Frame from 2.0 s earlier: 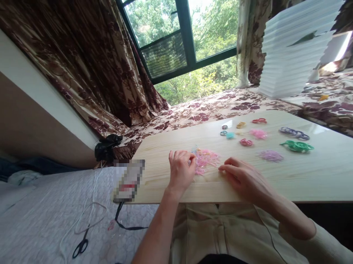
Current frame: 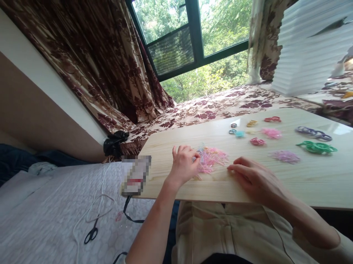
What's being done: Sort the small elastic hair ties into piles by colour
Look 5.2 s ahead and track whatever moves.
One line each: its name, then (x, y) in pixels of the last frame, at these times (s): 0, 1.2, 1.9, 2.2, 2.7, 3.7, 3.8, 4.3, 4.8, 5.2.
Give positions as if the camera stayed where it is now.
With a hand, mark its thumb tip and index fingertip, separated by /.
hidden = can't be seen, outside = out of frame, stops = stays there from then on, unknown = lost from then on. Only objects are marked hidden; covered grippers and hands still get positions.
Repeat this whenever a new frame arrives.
thin lilac elastic hair tie: hidden (194, 155) (194, 158) (200, 158) (205, 159) (285, 153) (288, 154) hidden hidden hidden
left hand: (197, 158)/(201, 160) (194, 155)/(196, 157) (196, 156)/(197, 160) (198, 157)/(200, 161) (201, 157)/(203, 161) (181, 158)/(183, 161) (182, 159)/(184, 160) (184, 162)/(187, 163) (182, 165)/(185, 161) (184, 163)/(191, 160)
right hand: (233, 169)/(227, 171) (210, 158)/(210, 166) (203, 162)/(203, 160) (206, 160)/(205, 161) (209, 162)/(206, 159) (287, 151)/(284, 154) (291, 151)/(289, 154) (251, 165)/(244, 166) (223, 164)/(216, 161) (223, 163)/(220, 165)

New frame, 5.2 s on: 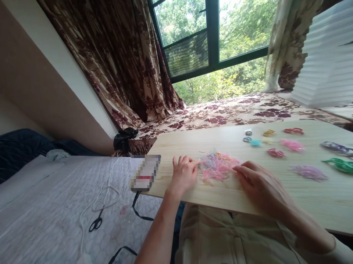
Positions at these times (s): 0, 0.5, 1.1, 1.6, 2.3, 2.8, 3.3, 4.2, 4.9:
thin pale yellow elastic hair tie: hidden hidden (198, 163) (197, 163) (208, 161) (219, 164) (263, 135) hidden hidden
left hand: (195, 167)/(202, 164) (196, 165)/(202, 165) (195, 163)/(199, 167) (194, 161)/(197, 166) (205, 162)/(210, 161) (214, 165)/(220, 160) (195, 163)/(199, 161) (193, 165)/(196, 164) (200, 151)/(203, 153)
right hand: (237, 171)/(233, 173) (238, 171)/(234, 172) (237, 171)/(233, 173) (237, 172)/(233, 173) (234, 169)/(227, 168) (224, 165)/(220, 170) (256, 124)/(260, 126) (253, 163)/(256, 169) (241, 172)/(236, 176)

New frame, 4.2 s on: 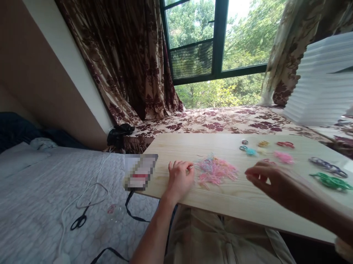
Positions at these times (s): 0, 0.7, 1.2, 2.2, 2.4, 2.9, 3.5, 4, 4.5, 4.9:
reddish-brown hair tie: hidden hidden hidden hidden hidden hidden hidden hidden (201, 160) (215, 163)
left hand: (190, 167)/(194, 167) (198, 155)/(201, 156) (200, 160)/(203, 162) (202, 161)/(204, 164) (202, 158)/(204, 161) (201, 161)/(204, 161) (201, 165)/(203, 165) (201, 165)/(202, 166) (199, 160)/(201, 163) (211, 163)/(213, 166)
right hand: (249, 171)/(252, 176) (237, 178)/(232, 182) (237, 179)/(232, 182) (239, 179)/(232, 182) (238, 179)/(232, 183) (238, 179)/(232, 182) (238, 179)/(233, 183) (238, 179)/(232, 183) (238, 179)/(232, 182) (225, 166)/(222, 164)

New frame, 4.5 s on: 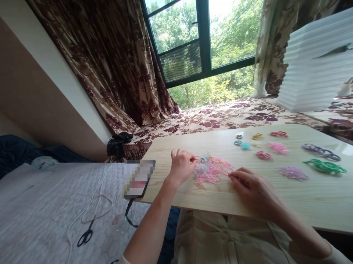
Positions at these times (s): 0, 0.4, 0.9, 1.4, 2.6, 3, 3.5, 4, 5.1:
reddish-brown hair tie: (196, 160) (210, 162) (220, 163) (281, 155) hidden hidden hidden hidden hidden
left hand: (195, 160)/(197, 164) (206, 162)/(208, 165) (201, 164)/(206, 165) (189, 165)/(192, 161) (189, 165)/(192, 164) (190, 165)/(193, 162) (201, 162)/(204, 163) (219, 161)/(221, 163) (198, 164)/(200, 165)
right hand: (233, 175)/(228, 179) (219, 164)/(216, 162) (223, 161)/(221, 165) (287, 152)/(287, 159) (264, 168)/(268, 172) (228, 176)/(226, 181) stops

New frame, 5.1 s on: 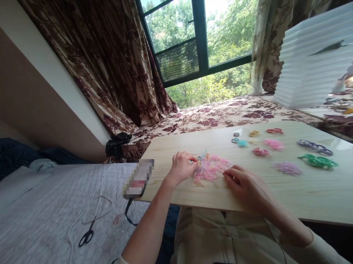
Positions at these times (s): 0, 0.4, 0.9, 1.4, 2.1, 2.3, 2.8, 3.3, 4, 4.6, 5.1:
mustard yellow hair tie: (207, 155) (207, 155) (207, 155) (207, 155) (208, 157) (217, 165) (231, 165) (279, 138) (257, 131) hidden hidden
left hand: (196, 162)/(198, 163) (195, 163)/(198, 164) (195, 163)/(197, 165) (194, 159)/(196, 162) (202, 162)/(207, 163) (211, 166)/(216, 165) (206, 163)/(210, 164) (184, 165)/(187, 166) (185, 165)/(188, 168) (185, 165)/(188, 167) (188, 160)/(191, 160)
right hand: (226, 174)/(223, 178) (226, 173)/(223, 178) (227, 173)/(224, 178) (227, 174)/(224, 178) (226, 171)/(222, 173) (227, 167)/(221, 166) (236, 165)/(235, 172) (278, 136)/(284, 139) (253, 129)/(254, 126) (262, 127)/(259, 129) (228, 167)/(225, 170)

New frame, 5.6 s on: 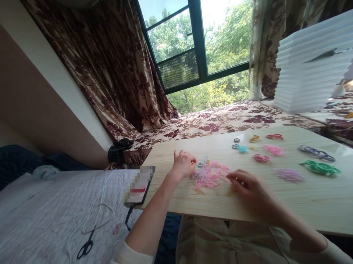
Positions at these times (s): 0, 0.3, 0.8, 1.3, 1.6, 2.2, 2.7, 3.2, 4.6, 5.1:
grey hair tie: (200, 165) (200, 165) (200, 165) (200, 165) (203, 163) (219, 169) (230, 172) (300, 152) (235, 140) (235, 140)
left hand: (194, 163)/(197, 165) (196, 163)/(199, 167) (196, 165)/(200, 169) (196, 163)/(199, 166) (199, 162)/(202, 163) (218, 167)/(219, 167) (217, 168)/(221, 167) (182, 168)/(184, 169) (181, 170)/(185, 169) (182, 171)/(185, 170)
right hand: (231, 177)/(226, 180) (231, 179)/(225, 180) (232, 178)/(225, 181) (231, 179)/(225, 181) (231, 179)/(225, 181) (227, 170)/(224, 170) (228, 168)/(228, 173) (290, 146)/(293, 149) (233, 120)/(235, 120) unknown

